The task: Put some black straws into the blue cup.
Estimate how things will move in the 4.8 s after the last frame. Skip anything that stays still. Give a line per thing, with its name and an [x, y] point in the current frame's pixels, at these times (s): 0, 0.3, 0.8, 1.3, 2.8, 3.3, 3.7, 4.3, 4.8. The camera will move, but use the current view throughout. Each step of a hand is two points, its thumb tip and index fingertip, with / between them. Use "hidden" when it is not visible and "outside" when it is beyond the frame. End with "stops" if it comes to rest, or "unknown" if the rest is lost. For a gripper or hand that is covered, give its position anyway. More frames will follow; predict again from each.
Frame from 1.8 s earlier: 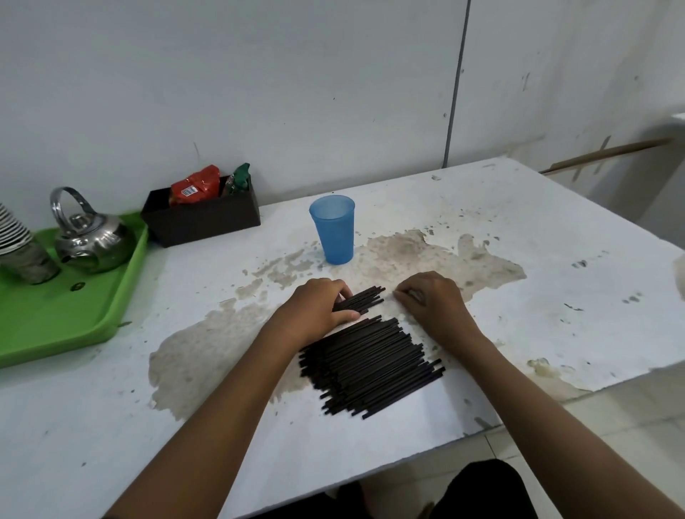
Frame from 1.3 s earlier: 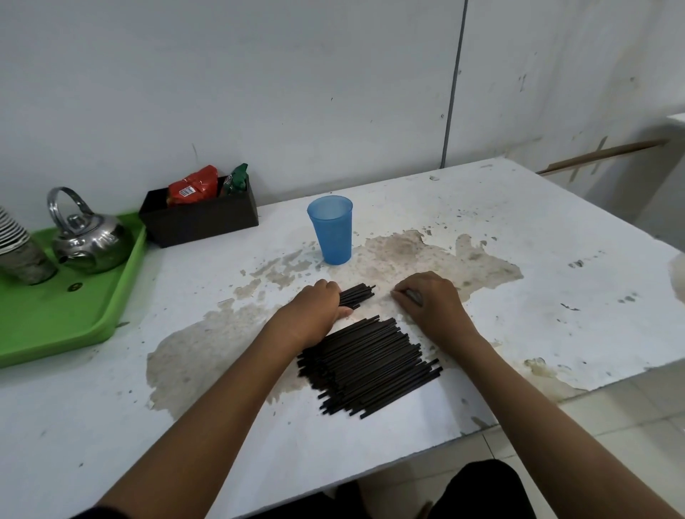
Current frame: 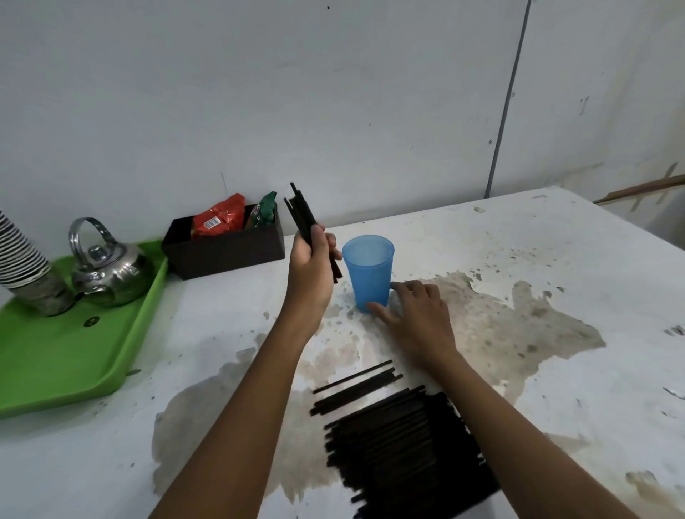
bunch of black straws: [315, 234] [337, 202] [352, 236] [369, 257] stops
bunch of black straws: hidden hidden hidden hidden [371, 373] [340, 313] [344, 324] [314, 236] [344, 226]
left hand: [314, 224]/[329, 234] [336, 191]/[351, 193] [353, 229]/[362, 225] [345, 230]/[331, 220] [387, 376]/[374, 379] [346, 309]/[360, 311] [352, 322]/[364, 326] [316, 222]/[331, 229] [349, 216]/[369, 214]
right hand: [369, 303]/[393, 280] [373, 300]/[391, 282] [376, 299]/[389, 283] [373, 301]/[390, 283] [441, 353]/[435, 348] [436, 350]/[430, 343] [425, 340]/[424, 327] [362, 308]/[394, 285] [367, 301]/[392, 287]

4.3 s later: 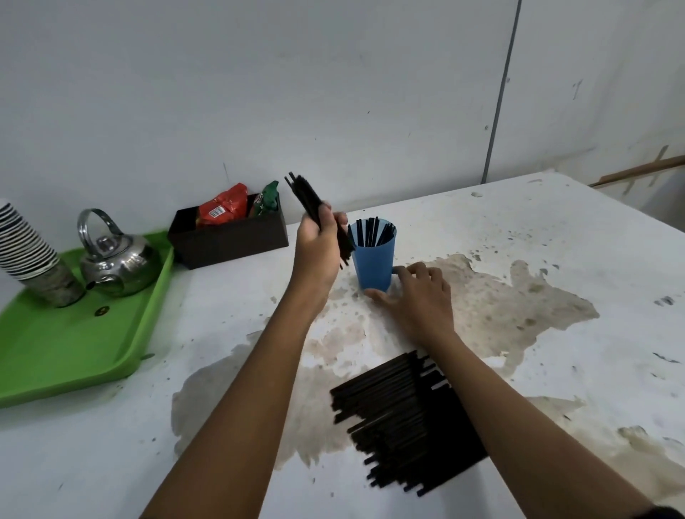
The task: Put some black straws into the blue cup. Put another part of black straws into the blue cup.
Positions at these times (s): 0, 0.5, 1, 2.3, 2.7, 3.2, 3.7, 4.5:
bunch of black straws: [321, 218] [348, 209] [368, 231] hidden hidden hidden hidden hidden
bunch of black straws: hidden hidden hidden hidden [389, 386] [385, 377] [381, 361] [343, 291]
left hand: [322, 205]/[337, 211] [353, 200]/[372, 197] [377, 219]/[377, 209] [385, 317]/[387, 306] [431, 416]/[398, 358] [406, 384]/[390, 352] [392, 354]/[375, 360] [351, 283]/[362, 285]
right hand: [367, 289]/[397, 267] [371, 282]/[395, 269] [372, 283]/[395, 270] [430, 316]/[423, 306] [436, 319]/[427, 308] [435, 321]/[426, 310] [435, 321]/[428, 321] [430, 316]/[423, 308]

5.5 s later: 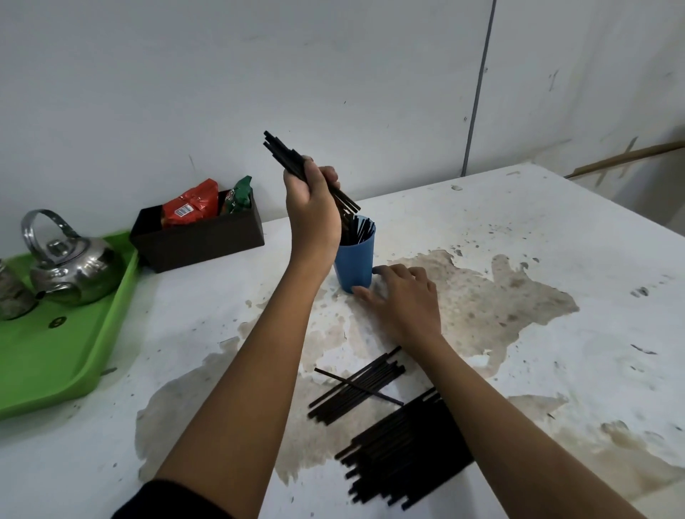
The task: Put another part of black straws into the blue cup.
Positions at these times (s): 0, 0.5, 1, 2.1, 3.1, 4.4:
bunch of black straws: [310, 179] [323, 199] [342, 218] hidden hidden hidden
bunch of black straws: hidden hidden hidden hidden [392, 411] [350, 321]
left hand: [306, 162]/[322, 169] [323, 185]/[333, 193] [347, 220]/[354, 217] [323, 234]/[314, 200] [438, 440]/[402, 375] [359, 311]/[370, 309]
right hand: [355, 285]/[376, 266] [358, 283]/[376, 266] [357, 283]/[376, 267] [371, 288]/[382, 278] [433, 335]/[428, 332] [433, 334]/[429, 337]

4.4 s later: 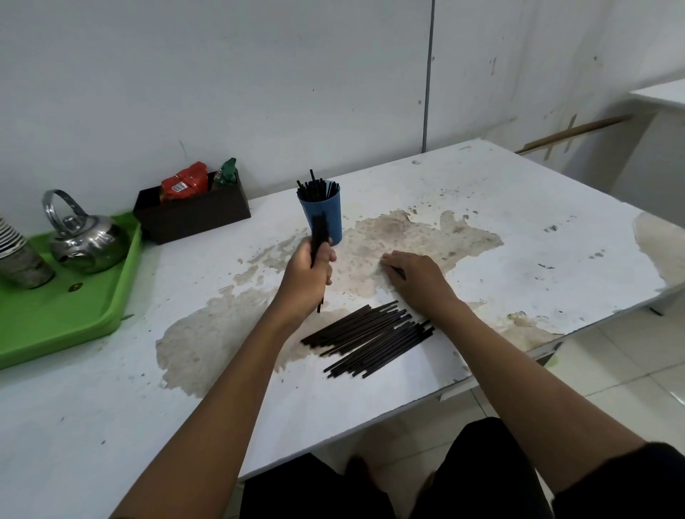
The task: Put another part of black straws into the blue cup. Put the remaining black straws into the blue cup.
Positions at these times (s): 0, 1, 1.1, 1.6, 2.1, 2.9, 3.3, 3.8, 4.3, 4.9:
bunch of black straws: [319, 250] [281, 167] [283, 154] [302, 160] [318, 180] hidden hidden hidden hidden hidden
bunch of black straws: [348, 326] [348, 326] [348, 326] [348, 326] [348, 326] [348, 326] [348, 326] [361, 325] [356, 316] [332, 279]
left hand: [325, 242]/[334, 242] [278, 155]/[290, 154] [277, 140]/[287, 139] [303, 151]/[311, 151] [324, 177]/[321, 178] [301, 196]/[282, 167] [321, 253]/[330, 249] [383, 334]/[365, 306] [373, 320]/[356, 316] [335, 282]/[339, 286]
right hand: [387, 265]/[386, 271] [328, 235]/[349, 228] [328, 233]/[349, 226] [327, 234]/[345, 223] [328, 234]/[344, 225] [339, 242]/[352, 232] [367, 258]/[369, 259] [378, 262]/[378, 268] stops

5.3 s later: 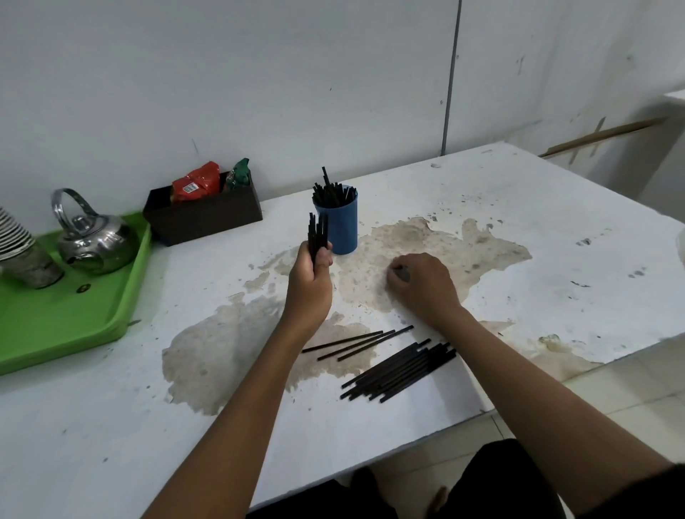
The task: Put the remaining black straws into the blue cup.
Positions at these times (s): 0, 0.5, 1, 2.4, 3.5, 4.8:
bunch of black straws: [317, 251] [312, 248] [291, 193] [309, 172] [312, 183] hidden
single black straw: hidden hidden [310, 263] [328, 271] stops
left hand: [322, 247]/[333, 246] [317, 244]/[330, 249] [289, 179]/[302, 179] [307, 161]/[318, 159] [313, 173]/[322, 171] [313, 248]/[310, 244]
right hand: [392, 271]/[390, 277] [365, 259]/[379, 246] [336, 242]/[354, 228] [332, 242]/[354, 226] [332, 242]/[351, 227] [355, 260]/[365, 248]

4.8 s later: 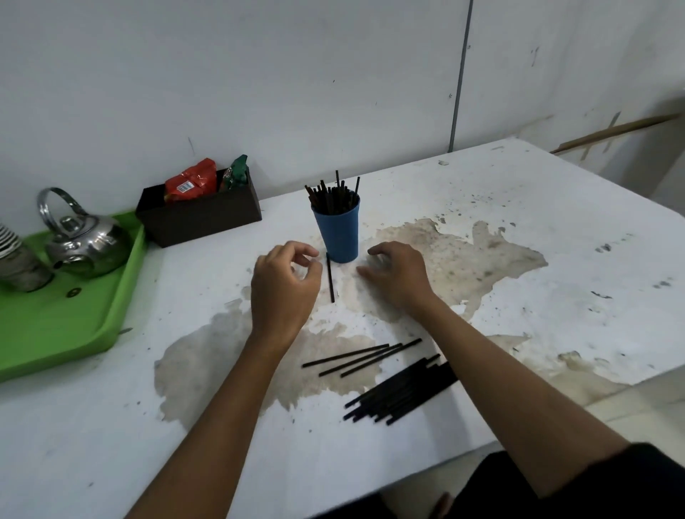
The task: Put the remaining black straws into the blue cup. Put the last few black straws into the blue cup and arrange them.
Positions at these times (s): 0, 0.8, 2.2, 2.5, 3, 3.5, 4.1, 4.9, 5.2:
bunch of black straws: [401, 390] [401, 390] [355, 309] [348, 322] [338, 325] [306, 291] [265, 295] [263, 301] [266, 306]
single black straw: [330, 278] [355, 325] hidden hidden hidden hidden hidden hidden hidden
single black straw: hidden hidden hidden hidden hidden [351, 334] [333, 278] hidden hidden
left hand: [314, 255]/[311, 251] [337, 330]/[350, 324] [362, 300]/[348, 303] [360, 309]/[346, 303] [344, 359]/[348, 339] [311, 286]/[320, 294] [270, 291]/[284, 279] [270, 289]/[284, 301] [281, 297]/[290, 290]
right hand: [359, 267]/[370, 253] [428, 307]/[422, 304] [410, 303]/[403, 299] [412, 307]/[404, 301] [409, 312]/[401, 303] [363, 324]/[358, 314] [334, 284]/[335, 290] [255, 253]/[240, 230] [251, 284]/[236, 267]

